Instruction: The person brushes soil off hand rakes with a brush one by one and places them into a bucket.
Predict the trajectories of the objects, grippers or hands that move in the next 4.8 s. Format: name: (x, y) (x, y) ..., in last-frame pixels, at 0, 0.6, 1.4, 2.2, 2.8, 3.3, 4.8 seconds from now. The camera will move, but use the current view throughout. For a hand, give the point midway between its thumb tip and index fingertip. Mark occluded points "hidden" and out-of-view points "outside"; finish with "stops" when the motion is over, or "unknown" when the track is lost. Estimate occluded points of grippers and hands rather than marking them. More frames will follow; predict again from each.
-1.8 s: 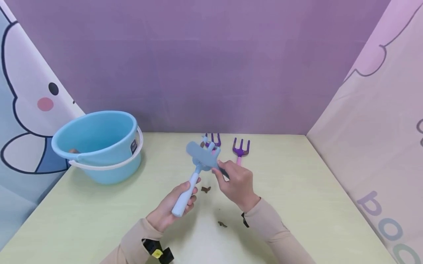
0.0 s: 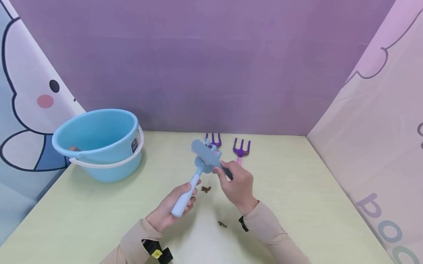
gray-blue cleaning brush: (212, 159) (209, 163) (210, 165) (213, 167) (221, 158) (217, 157) (206, 169)
right hand: (216, 168) (214, 173) (215, 175) (218, 175) (225, 166) (221, 167) (210, 178)

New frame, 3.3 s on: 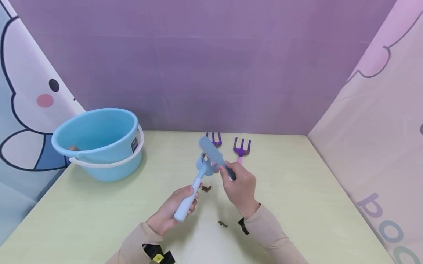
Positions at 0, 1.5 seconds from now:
gray-blue cleaning brush: (217, 157) (206, 169)
right hand: (221, 167) (210, 178)

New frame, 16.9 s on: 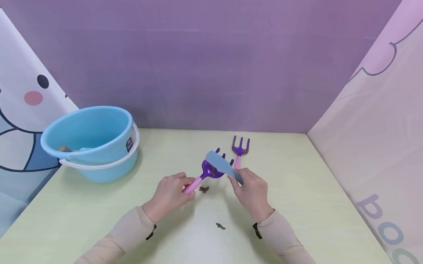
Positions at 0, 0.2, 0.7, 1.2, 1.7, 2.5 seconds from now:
gray-blue cleaning brush: (225, 166) (222, 171) (221, 174) (224, 177) (225, 178) hidden
right hand: (231, 175) (228, 179) (227, 182) (230, 186) (231, 185) unknown

